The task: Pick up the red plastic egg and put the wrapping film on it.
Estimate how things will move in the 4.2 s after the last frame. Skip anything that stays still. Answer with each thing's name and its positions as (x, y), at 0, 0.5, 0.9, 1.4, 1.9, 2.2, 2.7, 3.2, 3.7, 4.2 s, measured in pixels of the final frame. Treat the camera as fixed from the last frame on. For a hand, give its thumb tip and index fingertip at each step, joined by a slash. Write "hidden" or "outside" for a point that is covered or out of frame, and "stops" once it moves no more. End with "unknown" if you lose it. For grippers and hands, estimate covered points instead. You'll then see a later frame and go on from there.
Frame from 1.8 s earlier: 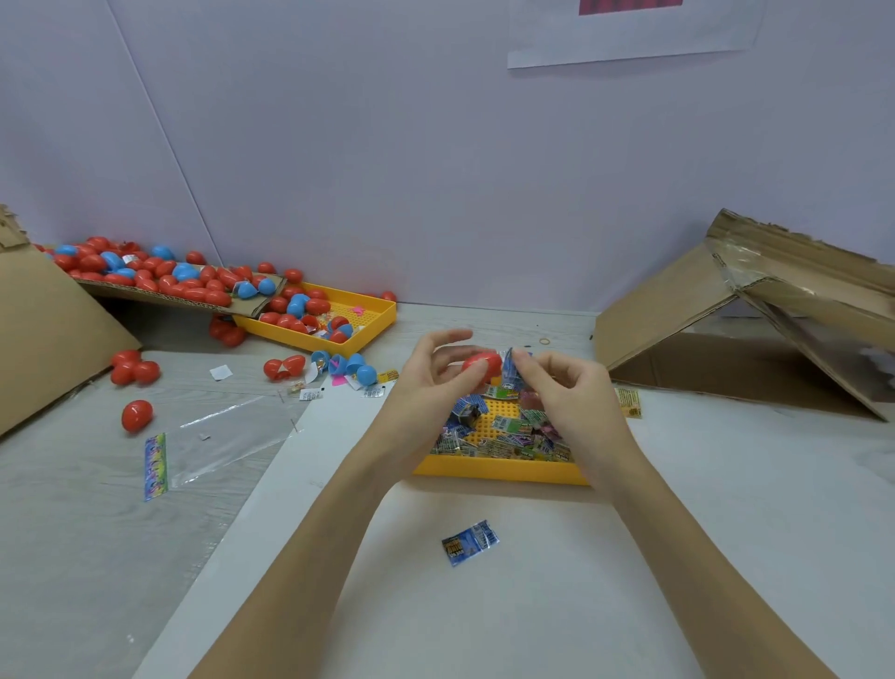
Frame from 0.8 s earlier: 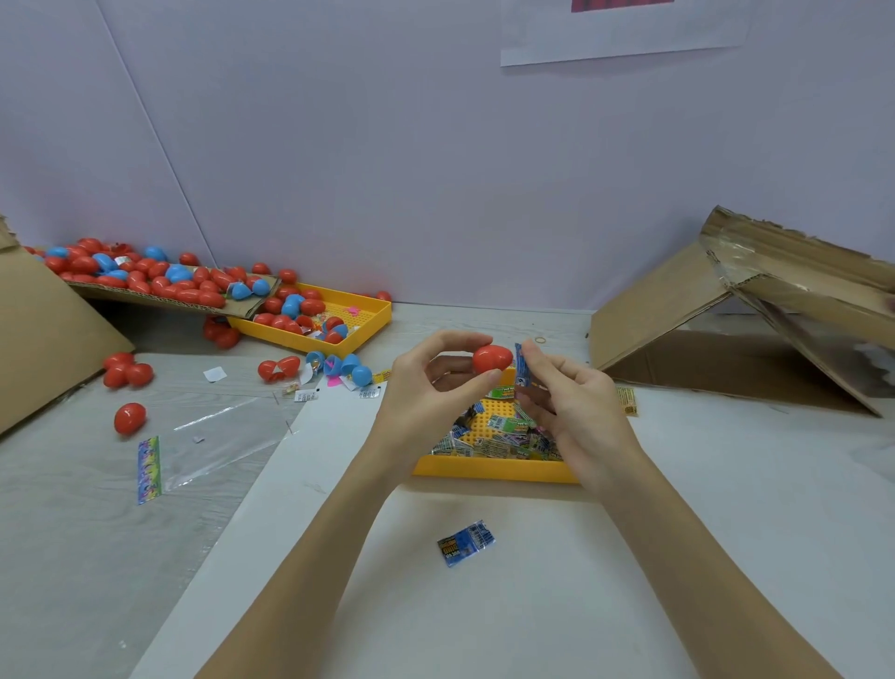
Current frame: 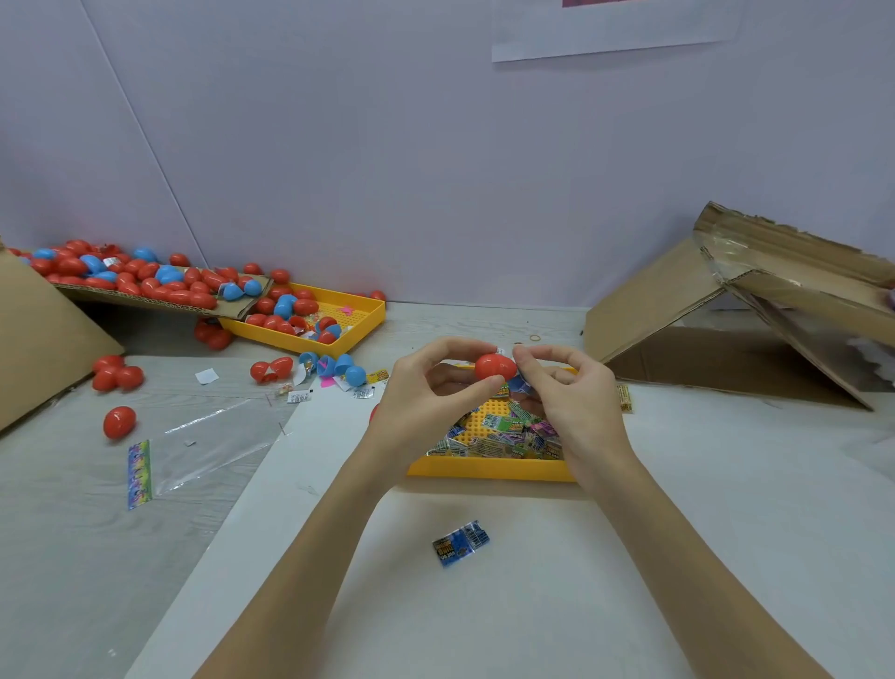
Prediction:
red plastic egg: (495, 368) (488, 368) (479, 354) (482, 353) (481, 351) (483, 350) (488, 357) (485, 350) (486, 350) (487, 361)
blue wrapping film: (517, 378) (509, 365) (498, 349) (502, 355) (501, 350) (504, 345) (506, 353) (504, 347) (501, 362) (501, 367)
left hand: (499, 377)/(492, 345) (493, 378)/(490, 347) (480, 358)/(475, 330) (473, 364)/(478, 322) (475, 361)/(479, 330) (478, 359)/(482, 328) (482, 365)/(488, 335) (482, 356)/(479, 327) (491, 364)/(491, 324) (488, 371)/(487, 322)
right hand: (519, 343)/(527, 347) (519, 345)/(525, 343) (503, 358)/(514, 336) (504, 359)/(497, 352) (504, 353)/(502, 340) (513, 351)/(508, 335) (515, 351)/(506, 339) (497, 347)/(498, 336) (502, 338)/(468, 347) (501, 346)/(469, 358)

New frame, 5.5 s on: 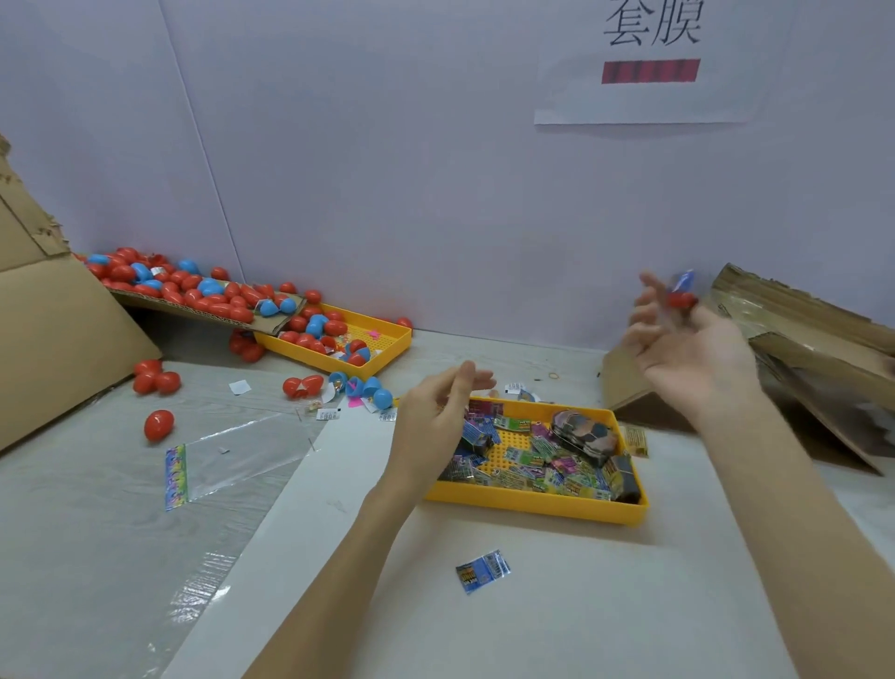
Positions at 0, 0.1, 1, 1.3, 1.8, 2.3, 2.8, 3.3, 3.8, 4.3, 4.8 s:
red plastic egg: (681, 301) (743, 261) hidden hidden hidden hidden hidden hidden hidden hidden hidden
blue wrapping film: (682, 284) (759, 271) hidden hidden hidden hidden hidden hidden hidden hidden hidden
red plastic egg: (404, 323) (404, 323) hidden hidden hidden (476, 353) (502, 408) (483, 402) (497, 413) (481, 391) (481, 388)
left hand: (466, 365)/(489, 371) (467, 367)/(491, 383) (440, 331)/(427, 321) (421, 334)/(413, 333) (417, 329)/(415, 319) (482, 349)/(486, 351) (493, 390)/(491, 389) (495, 414)/(492, 382) (501, 423)/(490, 378) (481, 380)/(493, 362) (461, 370)/(495, 371)
right hand: (669, 298)/(630, 284) (724, 281)/(673, 261) (537, 403)/(517, 429) (535, 401)/(515, 424) (534, 400)/(514, 423) (539, 400)/(519, 424) (502, 416)/(501, 396) (511, 453)/(523, 445) (508, 414)/(504, 403) (516, 410)/(508, 402) (527, 444)/(525, 445)

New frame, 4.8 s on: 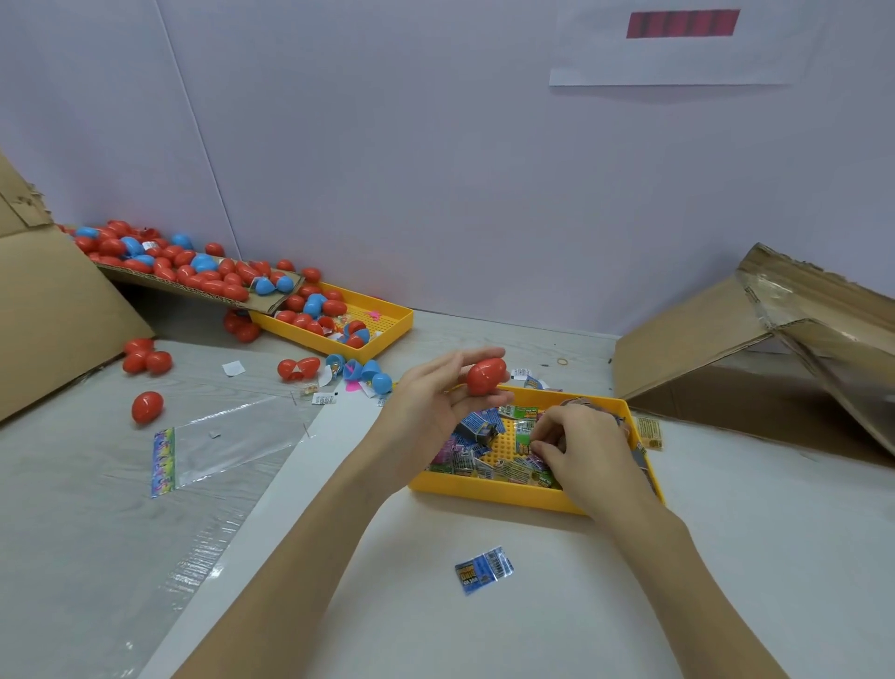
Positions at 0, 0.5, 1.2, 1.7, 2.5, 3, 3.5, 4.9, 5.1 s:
red plastic egg: (485, 375) (500, 371) (514, 388) (475, 382) (470, 386) (464, 396) (476, 403) (494, 388) (501, 382)
green wrapping film: hidden hidden hidden hidden (526, 435) (504, 384) (513, 393) (519, 391) (524, 387)
left hand: (463, 355)/(500, 356) (502, 381)/(505, 341) (514, 398)/(512, 367) (465, 364)/(484, 359) (473, 378)/(493, 375) (515, 394)/(497, 401) (527, 410)/(514, 399) (511, 389)/(505, 369) (516, 393)/(512, 365)
right hand: (533, 434)/(531, 435) (493, 403)/(513, 339) (508, 408)/(521, 370) (511, 440)/(523, 424) (526, 417)/(524, 426) (526, 379)/(513, 379) (528, 387)/(509, 387) (535, 381)/(535, 367) (530, 382)/(536, 365)

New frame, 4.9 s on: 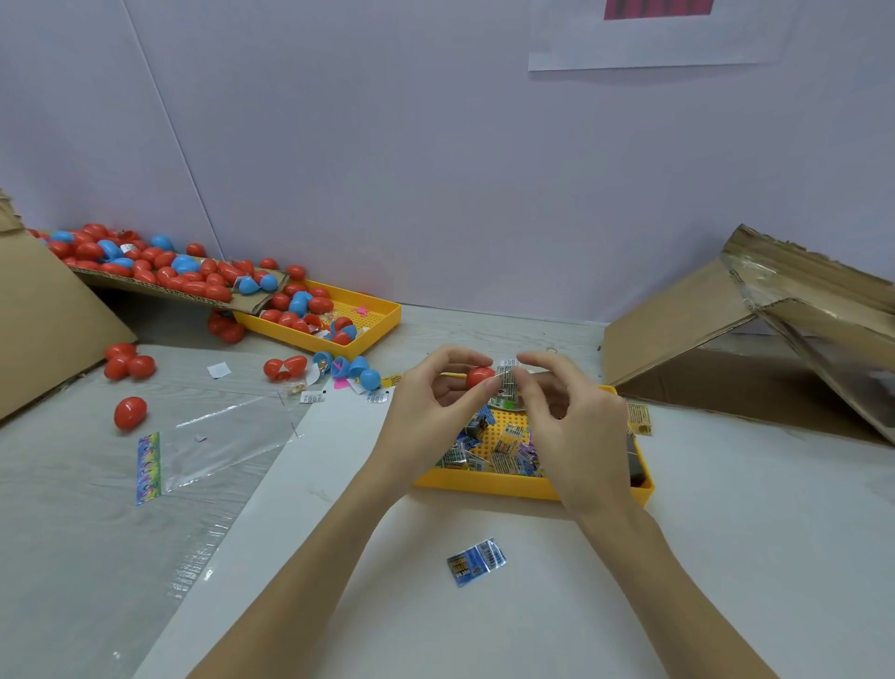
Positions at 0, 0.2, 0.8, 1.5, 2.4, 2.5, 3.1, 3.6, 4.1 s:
left hand: (498, 379)/(491, 359) (502, 383)/(498, 355) (489, 372)/(480, 342) (490, 374)/(494, 349) (487, 364)/(491, 347) (488, 364)/(492, 349) (491, 367)/(494, 341) (488, 364)/(485, 340) (479, 358)/(478, 339)
right hand: (521, 371)/(522, 357) (517, 371)/(522, 354) (517, 369)/(529, 352) (521, 365)/(524, 359) (506, 375)/(514, 357) (506, 375)/(513, 358) (503, 376)/(511, 361) (520, 370)/(513, 366) (523, 364)/(497, 374)

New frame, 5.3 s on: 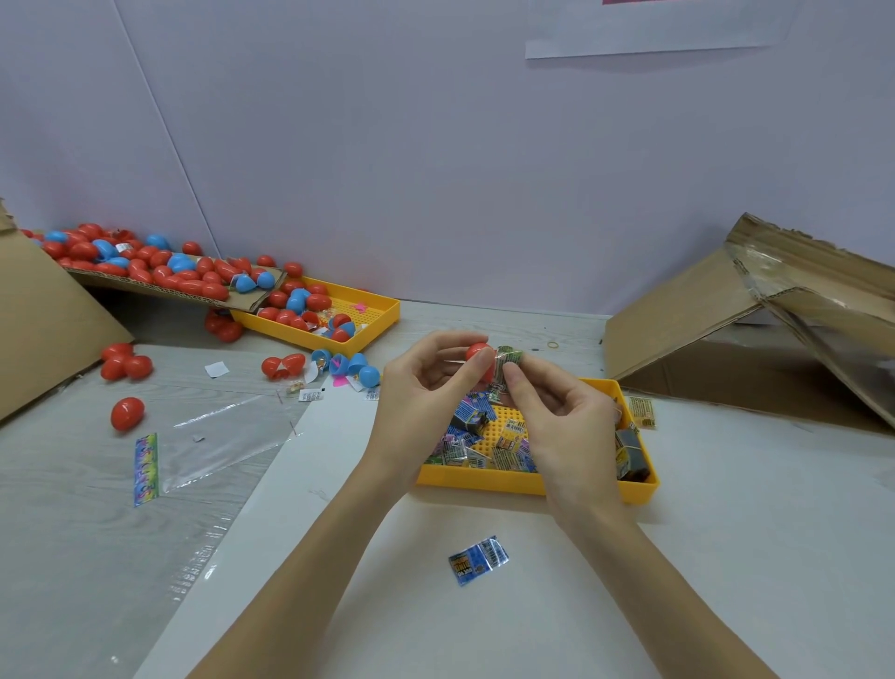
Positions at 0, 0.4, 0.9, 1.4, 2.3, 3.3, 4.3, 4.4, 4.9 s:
red plastic egg: (127, 414) (127, 414) (127, 414) (127, 414) (127, 414) (127, 414) hidden hidden (507, 372)
left hand: (486, 352)/(485, 337) (488, 353)/(487, 334) (498, 369)/(494, 322) (496, 369)/(500, 329) (499, 388)/(497, 343) (447, 364)/(456, 377) (197, 393)/(167, 372) (218, 376)/(196, 347) (515, 353)/(506, 353)
right hand: (509, 367)/(510, 348) (503, 365)/(502, 350) (512, 361)/(484, 355) (506, 357)/(469, 372) (514, 368)/(480, 387) (524, 373)/(498, 392) (512, 385)/(492, 405) (513, 385)/(491, 404) (502, 382)/(502, 345)

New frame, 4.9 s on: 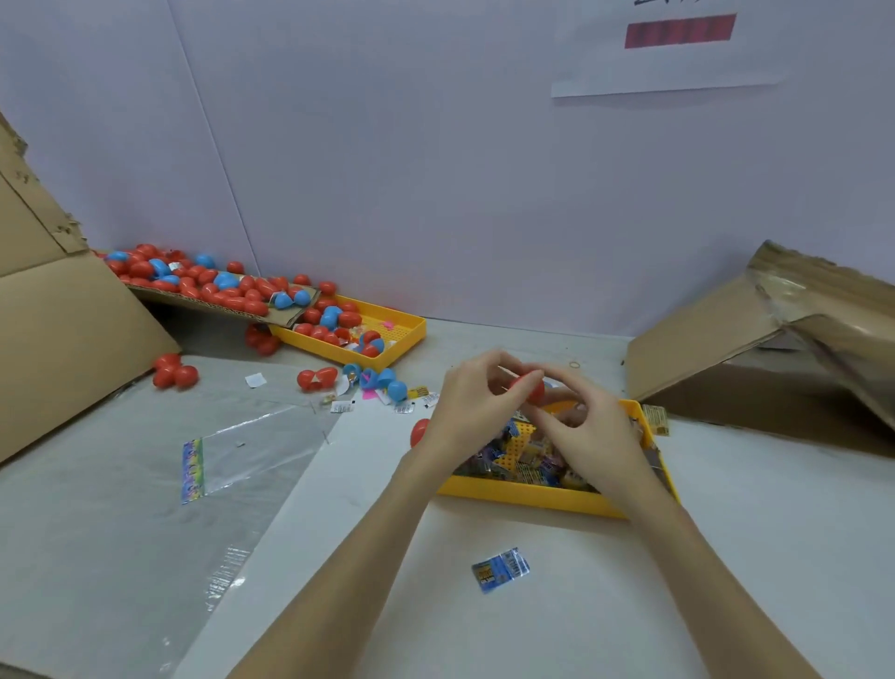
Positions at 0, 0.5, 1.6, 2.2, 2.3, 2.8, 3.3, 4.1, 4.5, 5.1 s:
red plastic egg: (531, 389) (537, 384) (534, 387) (489, 375) (493, 377) (510, 382) (513, 393) (522, 399) (519, 401) (519, 393)
yellow wrapping film: hidden hidden hidden hidden (523, 415) (534, 394) (548, 400) (547, 395) (535, 398) (533, 386)
left hand: (539, 372)/(530, 372) (526, 382)/(523, 376) (540, 398)/(527, 361) (473, 349)/(491, 373) (477, 348)/(493, 377) (513, 381)/(510, 366) (512, 386)/(515, 372) (518, 389)/(523, 381) (518, 392)/(519, 380) (514, 377)/(519, 377)
right hand: (526, 399)/(526, 364) (521, 399)/(538, 357) (552, 373)/(528, 397) (530, 426)/(527, 432) (536, 409)/(529, 418) (546, 389)/(534, 380) (560, 383)/(545, 381) (559, 379)/(553, 381) (542, 395)/(550, 362) (543, 395)/(545, 372)

